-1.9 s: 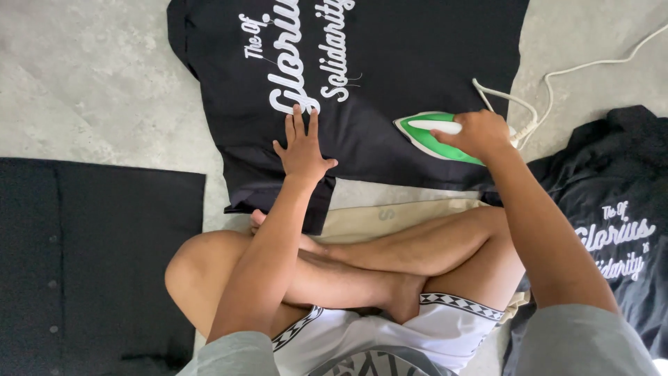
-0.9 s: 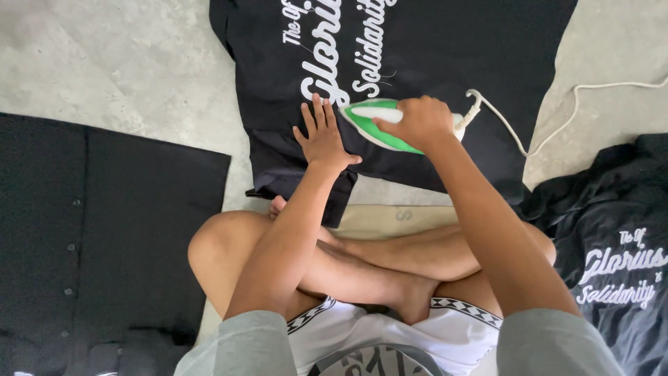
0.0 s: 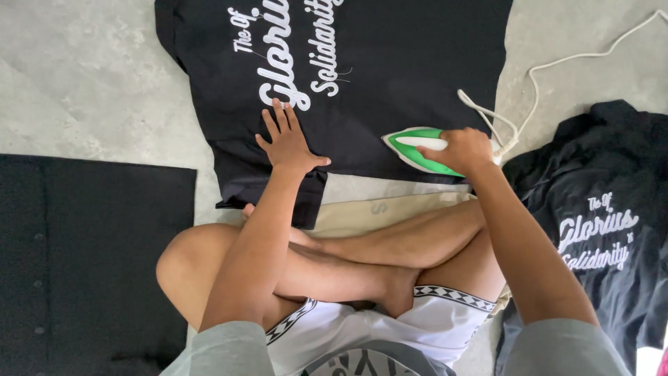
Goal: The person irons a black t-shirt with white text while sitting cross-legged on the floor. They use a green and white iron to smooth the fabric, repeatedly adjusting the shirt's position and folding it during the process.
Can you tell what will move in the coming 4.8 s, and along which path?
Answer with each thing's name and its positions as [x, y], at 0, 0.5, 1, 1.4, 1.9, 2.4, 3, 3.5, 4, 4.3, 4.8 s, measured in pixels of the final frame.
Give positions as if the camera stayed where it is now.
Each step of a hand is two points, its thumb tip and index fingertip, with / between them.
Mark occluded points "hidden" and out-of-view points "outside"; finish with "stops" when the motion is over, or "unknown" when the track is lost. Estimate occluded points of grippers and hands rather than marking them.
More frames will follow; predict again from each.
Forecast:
green and white iron: [436, 149] [372, 144] [449, 152] [467, 113] [387, 86] [398, 101] [382, 112] [361, 103] [365, 120] [362, 113] [288, 108]
left hand: [326, 163]/[287, 106] [313, 164]/[286, 105] [316, 165]/[288, 106] [317, 164]/[289, 104] [314, 162]/[286, 104] [312, 166]/[282, 106] [311, 168]/[284, 107] [311, 169]/[280, 109] [247, 136]/[226, 112] [266, 132]/[253, 109] [228, 114]/[220, 99]
right hand: [418, 152]/[440, 145] [351, 152]/[374, 138] [433, 159]/[453, 150] [450, 106]/[471, 106] [368, 87]/[391, 81] [376, 98]/[402, 93] [362, 104]/[388, 101] [336, 91]/[364, 86] [341, 123]/[365, 111] [338, 113]/[364, 104] [260, 104]/[298, 101]

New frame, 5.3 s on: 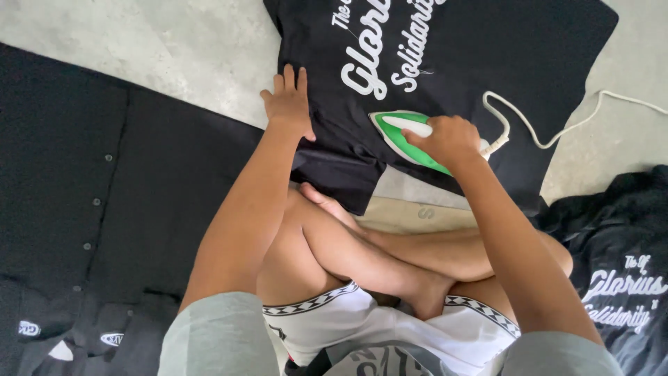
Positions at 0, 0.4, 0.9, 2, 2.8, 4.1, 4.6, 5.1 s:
green and white iron: [424, 139] [428, 148] [427, 154] [375, 107] [407, 142] [340, 68] [334, 52] [364, 76]
left hand: [314, 142]/[301, 68] [316, 166]/[288, 153] [313, 169]/[295, 150] [336, 155]/[339, 120] [305, 124]/[290, 123] [265, 100]/[276, 109] [264, 98]/[276, 102] [278, 91]/[278, 93]
right hand: [403, 130]/[428, 131] [405, 141]/[429, 129] [405, 148]/[431, 133] [350, 94]/[378, 88] [382, 134]/[408, 127] [313, 48]/[350, 57] [305, 29]/[342, 39] [338, 56]/[373, 60]

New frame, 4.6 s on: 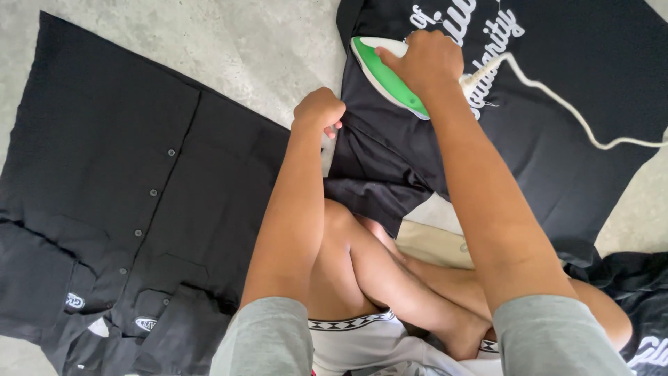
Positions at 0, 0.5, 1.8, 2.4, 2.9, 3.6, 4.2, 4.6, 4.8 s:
green and white iron: [402, 74] [430, 102] [421, 117] [391, 88] [388, 93] [428, 147] [389, 116] [384, 101] [400, 121]
left hand: [326, 113]/[336, 118] [340, 108]/[337, 108] [339, 112]/[336, 117] [334, 108]/[332, 123] [335, 115]/[334, 123] [335, 121]/[333, 122] [330, 121]/[318, 119] [336, 119]/[317, 120] [331, 123]/[319, 121]
right hand: [378, 49]/[412, 62] [408, 80]/[441, 86] [399, 104]/[429, 101] [366, 70]/[403, 86] [361, 80]/[399, 87] [405, 142]/[436, 137] [364, 105]/[398, 103] [355, 86]/[390, 98] [373, 111]/[406, 110]

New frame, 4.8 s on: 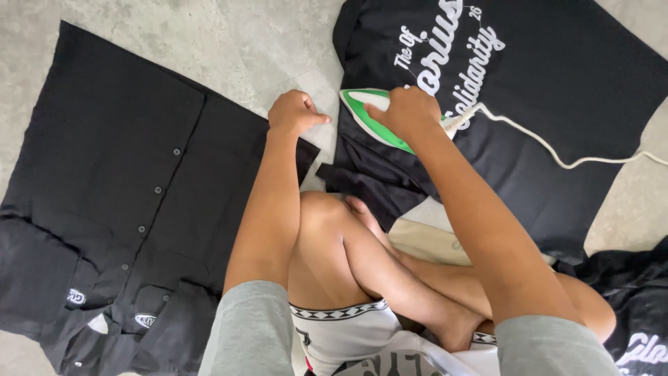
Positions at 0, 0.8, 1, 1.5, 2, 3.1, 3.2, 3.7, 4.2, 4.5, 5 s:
green and white iron: [390, 117] [404, 137] [398, 140] [389, 128] [442, 152] [585, 221] [601, 221] [631, 186] [622, 183] [605, 221] [621, 220]
left hand: [327, 120]/[315, 119] [346, 143]/[326, 150] [347, 143]/[326, 150] [347, 144]/[329, 150] [349, 144]/[327, 149] [499, 186]/[507, 163] [512, 189]/[516, 163] [508, 202]/[510, 170] [505, 202]/[507, 169] [510, 209]/[512, 173] [504, 213]/[510, 178]
right hand: [364, 107]/[396, 107] [378, 129]/[409, 125] [376, 134]/[406, 131] [362, 122]/[394, 121] [424, 138]/[447, 141] [572, 200]/[581, 207] [585, 203]/[592, 210] [608, 166]/[617, 175] [590, 179]/[598, 177] [566, 220]/[576, 215] [600, 212]/[610, 216]

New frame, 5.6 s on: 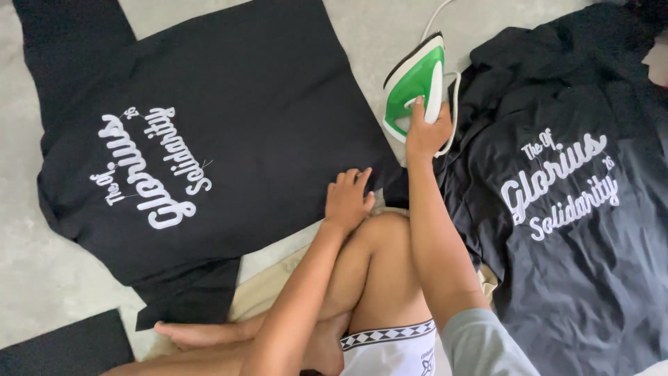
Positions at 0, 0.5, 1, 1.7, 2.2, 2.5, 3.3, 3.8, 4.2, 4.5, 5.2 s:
green and white iron: [415, 89] [413, 88] [413, 90] [413, 90] [413, 90] [413, 90] [413, 90] [413, 90] [413, 90] [410, 84] [304, 143]
black shirt with white lettering: [214, 136] [214, 136] [214, 136] [219, 136] [209, 145] [205, 183] [228, 197] [236, 190] stops
left hand: [372, 195]/[370, 170] [389, 188]/[391, 164] [235, 242]/[234, 225] [149, 280]/[133, 280] [99, 293]/[117, 285] [66, 332]/[78, 333] [190, 300]/[192, 295] [233, 270]/[226, 270] [364, 185]/[362, 172] [391, 190]/[398, 185] [253, 210]/[238, 193]
right hand: [418, 98]/[426, 113] [409, 111]/[412, 107] [342, 184]/[348, 158] [349, 201]/[351, 192] [356, 197]/[355, 191] [371, 204]/[368, 191] [350, 213]/[348, 208] [363, 183]/[378, 185] [407, 130]/[427, 126] [399, 114]/[430, 101] [315, 162]/[302, 144]

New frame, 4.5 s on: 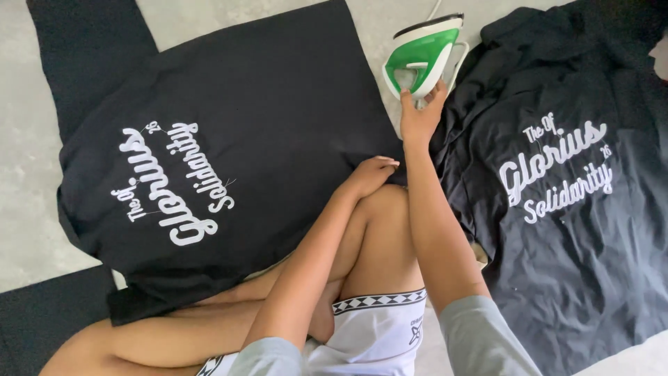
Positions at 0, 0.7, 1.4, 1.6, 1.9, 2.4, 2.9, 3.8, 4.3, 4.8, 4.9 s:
green and white iron: [421, 57] [308, 109] [306, 127] [288, 143] [324, 127] [298, 130] [322, 127] [302, 130] [322, 125] [305, 134] [326, 132]
left hand: [392, 167]/[399, 163] [251, 176]/[237, 158] [258, 183]/[218, 169] [258, 183]/[217, 169] [262, 188]/[223, 172] [259, 189]/[223, 169] stops
right hand: [406, 89]/[439, 77] [319, 130]/[306, 109] [293, 143]/[307, 119] [260, 157]/[285, 140] [296, 131]/[322, 116] [266, 141]/[297, 126] [293, 138]/[326, 121] [275, 139]/[309, 124] [295, 132]/[329, 119] [277, 148]/[309, 130] [298, 142]/[331, 126]

